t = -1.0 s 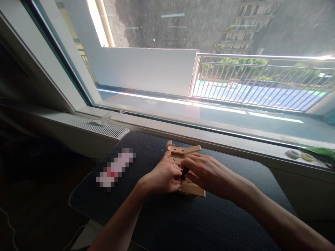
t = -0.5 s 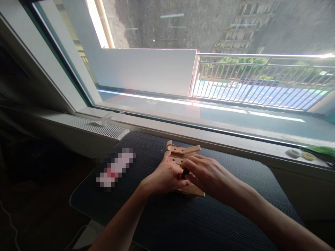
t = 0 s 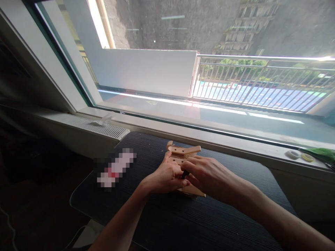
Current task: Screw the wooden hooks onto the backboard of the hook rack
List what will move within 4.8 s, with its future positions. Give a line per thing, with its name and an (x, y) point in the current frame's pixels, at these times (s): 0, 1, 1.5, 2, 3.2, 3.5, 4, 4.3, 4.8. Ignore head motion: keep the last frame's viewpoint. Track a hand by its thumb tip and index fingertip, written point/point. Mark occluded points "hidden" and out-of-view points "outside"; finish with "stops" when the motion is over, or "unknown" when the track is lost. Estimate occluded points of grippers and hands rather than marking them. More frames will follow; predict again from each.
wooden hook rack: (184, 172) (184, 171) (184, 172) (184, 172) (182, 179) (181, 178) (182, 177) (183, 176) (183, 179)
small black-handled screwdriver: (185, 174) (186, 176) (186, 177) (184, 177) (186, 195) (185, 192) (184, 189) (185, 188) (187, 194)
right hand: (189, 176)/(188, 178) (192, 177)/(191, 179) (191, 180)/(188, 181) (187, 178)/(188, 181) (187, 183)/(187, 181) (186, 181)/(186, 179) (187, 180)/(185, 177) (186, 179)/(186, 177) (193, 185)/(192, 185)

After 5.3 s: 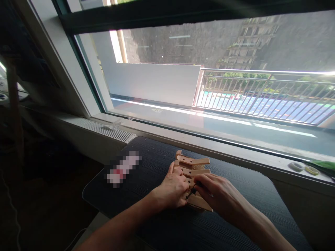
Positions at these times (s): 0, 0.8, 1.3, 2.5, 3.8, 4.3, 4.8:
small black-handled screwdriver: (193, 190) (191, 182) (191, 180) (192, 184) (193, 183) stops
left hand: (187, 201)/(187, 191) (189, 197)/(188, 192) (193, 191)/(189, 191) stops

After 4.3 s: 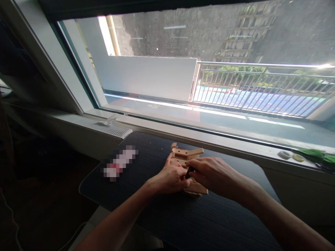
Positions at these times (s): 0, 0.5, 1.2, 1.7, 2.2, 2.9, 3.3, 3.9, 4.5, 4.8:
wooden hook rack: (186, 170) (186, 170) (186, 170) (186, 170) (187, 170) (186, 171) (186, 171) (187, 171) (187, 162) (187, 162)
small black-handled screwdriver: (189, 172) (189, 172) (188, 174) (188, 174) (188, 175) (189, 178) (189, 178) (188, 176) (191, 165) (191, 165)
left hand: (191, 181)/(186, 183) (190, 182)/(187, 183) (190, 182)/(188, 183) (190, 182)/(187, 183) (190, 183)/(186, 183) (188, 185)/(184, 188) (189, 186)/(184, 187) (188, 184)/(183, 185) (191, 173)/(185, 175) (191, 172)/(184, 175)
right hand: (194, 172)/(192, 174) (192, 173)/(190, 174) (192, 173)/(188, 176) (192, 174)/(187, 175) (193, 175)/(188, 177) (193, 178)/(193, 180) (194, 179)/(192, 179) (190, 171)/(192, 177) (191, 159)/(195, 162) (191, 160)/(194, 165)

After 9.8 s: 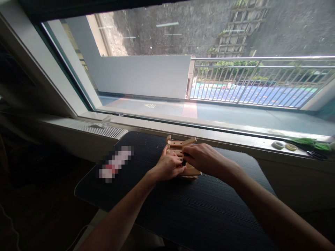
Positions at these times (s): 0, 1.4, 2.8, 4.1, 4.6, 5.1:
right hand: (186, 156)/(189, 160) (185, 157)/(183, 157) (185, 157)/(189, 160) (185, 156)/(186, 159) stops

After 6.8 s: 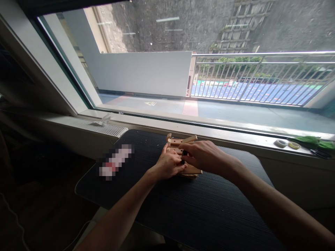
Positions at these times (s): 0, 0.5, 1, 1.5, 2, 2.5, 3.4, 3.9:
wooden hook rack: (183, 156) (183, 157) (183, 156) (183, 157) (183, 157) (182, 157) (178, 160) (179, 163)
small black-handled screwdriver: (184, 158) (184, 159) (184, 160) (183, 159) (183, 160) (181, 162) (183, 162) (185, 164)
left hand: (186, 166)/(184, 167) (186, 167)/(183, 168) (186, 166)/(183, 168) (186, 166)/(183, 168) (185, 166)/(182, 169) (181, 164)/(183, 167) (170, 168)/(174, 160) (170, 171)/(164, 159)

